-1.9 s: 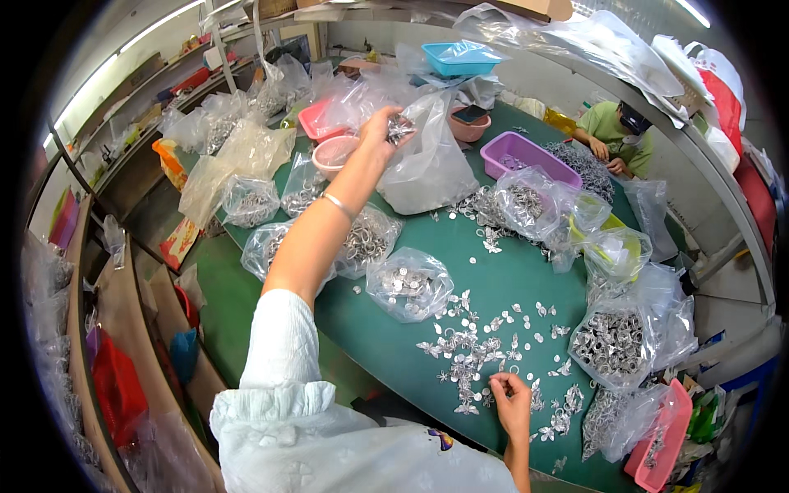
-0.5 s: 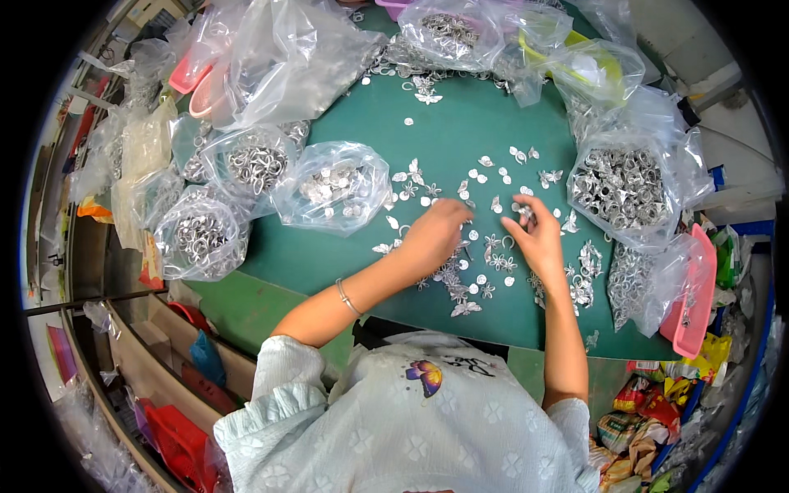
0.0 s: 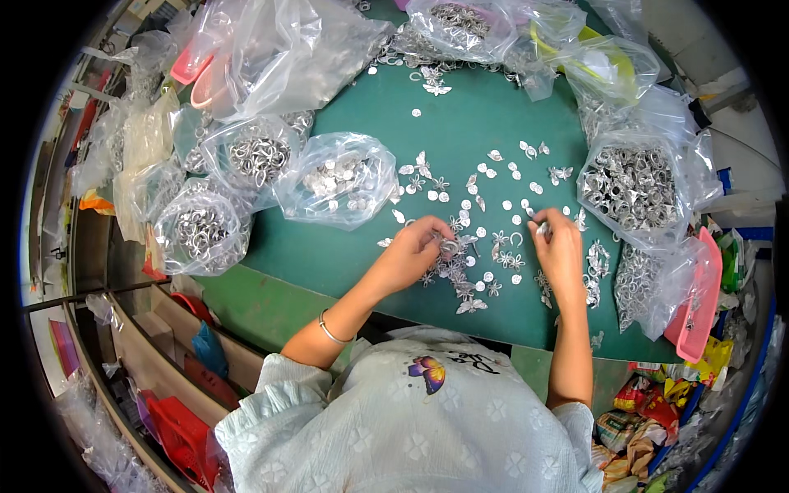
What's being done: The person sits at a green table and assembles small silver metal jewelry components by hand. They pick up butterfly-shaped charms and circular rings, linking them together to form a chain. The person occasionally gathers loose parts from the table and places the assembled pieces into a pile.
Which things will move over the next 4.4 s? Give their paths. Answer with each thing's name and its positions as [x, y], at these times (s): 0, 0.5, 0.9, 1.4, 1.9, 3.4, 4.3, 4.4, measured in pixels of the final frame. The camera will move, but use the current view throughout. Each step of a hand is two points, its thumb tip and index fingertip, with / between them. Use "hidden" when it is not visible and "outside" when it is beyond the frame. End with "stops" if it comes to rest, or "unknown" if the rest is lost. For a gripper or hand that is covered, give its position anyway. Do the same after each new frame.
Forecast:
bunch of silver star-shaped charms: [451, 264] [451, 264] [451, 264] [451, 264] [451, 264] [413, 244] [395, 247] [389, 247]
left hand: [439, 244]/[450, 237] [430, 245]/[440, 234] [424, 237]/[431, 234] [437, 246]/[432, 229] [410, 246]/[427, 244] [424, 257]/[410, 235] [412, 250]/[403, 239] [411, 250]/[404, 242]
right hand: [534, 229]/[540, 226] [496, 214]/[497, 205] [508, 244]/[508, 235] [460, 245]/[467, 231] [461, 232]/[469, 220] [483, 219]/[473, 223] [450, 242]/[452, 237] [457, 241]/[454, 236]

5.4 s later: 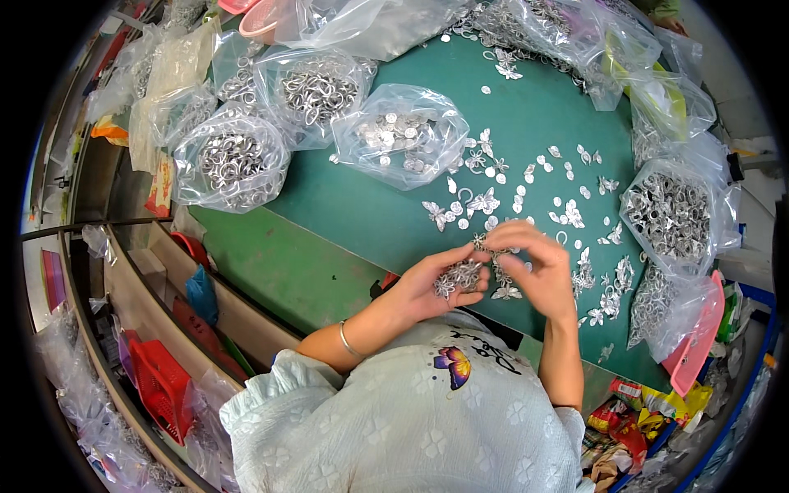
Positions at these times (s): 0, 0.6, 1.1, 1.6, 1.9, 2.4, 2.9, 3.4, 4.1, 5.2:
bunch of silver star-shaped charms: [457, 279] [463, 259] [452, 255] [460, 256] [463, 250] [449, 237] [457, 273] [460, 271] [454, 288] [465, 297]
left hand: [462, 245]/[485, 256] [470, 268]/[470, 249] [471, 255]/[470, 241] [470, 258]/[471, 240] [467, 255]/[468, 239] [472, 244]/[478, 233] [464, 234]/[484, 248] [468, 241]/[484, 246] [459, 259]/[482, 265] [481, 273]/[496, 272]
right hand: [489, 272]/[486, 249] [507, 243]/[505, 230] [517, 228]/[520, 219] [531, 229]/[528, 216] [505, 257]/[511, 248] [532, 252]/[536, 234] [527, 247]/[532, 247] [511, 273]/[512, 257] [516, 281]/[524, 269] [516, 244]/[524, 233]

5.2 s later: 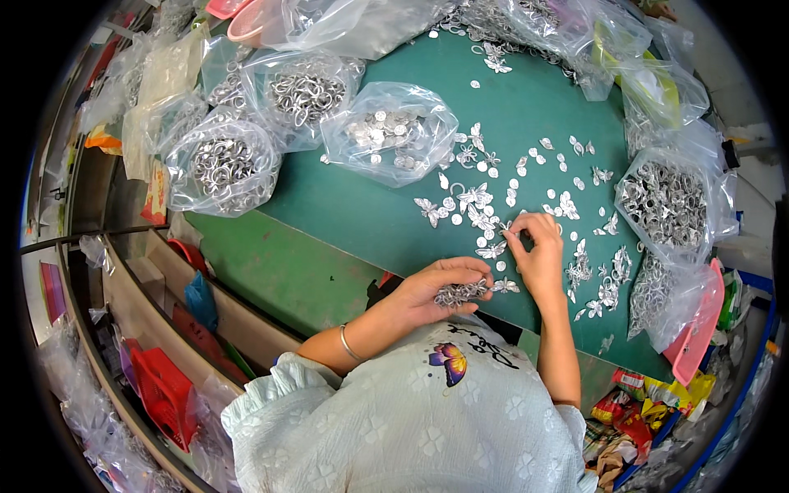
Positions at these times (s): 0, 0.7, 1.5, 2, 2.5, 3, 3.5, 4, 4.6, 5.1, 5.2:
bunch of silver star-shaped charms: [460, 293] [458, 293] [461, 300] [460, 299] [457, 294] [460, 283] [446, 256] [424, 241] [551, 16] [541, 10] [541, 10]
left hand: [474, 269]/[489, 267] [470, 268]/[485, 273] [473, 271]/[483, 284] [473, 270]/[483, 282] [467, 268]/[476, 280] [467, 255]/[478, 267] [447, 225]/[459, 225] [424, 208]/[435, 206] outside [461, 238]/[475, 214] [463, 249]/[480, 227]
right hand: [509, 237]/[516, 226] [501, 230]/[505, 219] [502, 238]/[505, 229] [504, 240]/[512, 236] [536, 254]/[535, 253] [578, 76]/[566, 59] [535, 248]/[529, 230] [518, 248]/[512, 239] [550, 266]/[548, 257] [554, 237]/[566, 221] [554, 235]/[563, 226]

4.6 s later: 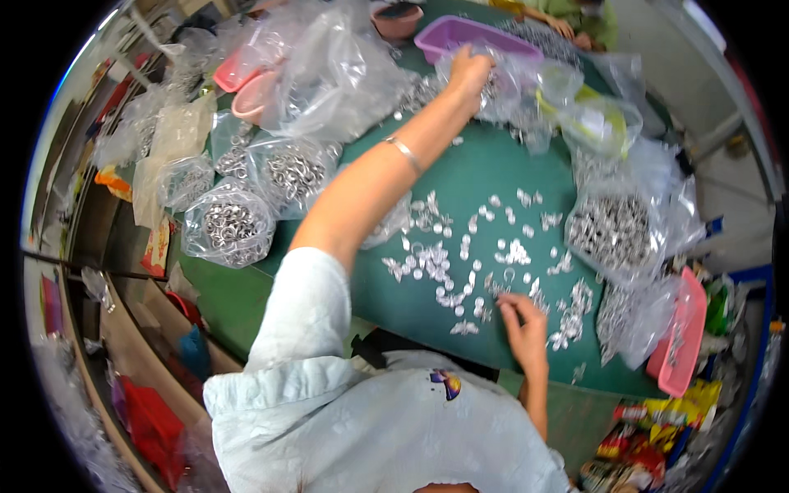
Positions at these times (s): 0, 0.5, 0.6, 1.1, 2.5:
left hand: [488, 60]/[482, 51] [424, 292]/[433, 269] [426, 301]/[439, 281] [442, 301]/[460, 306] [321, 275]/[323, 252]
right hand: [505, 306]/[502, 299] [510, 281]/[518, 266] [510, 280]/[516, 271] [485, 295]/[483, 288] [505, 319]/[530, 296]

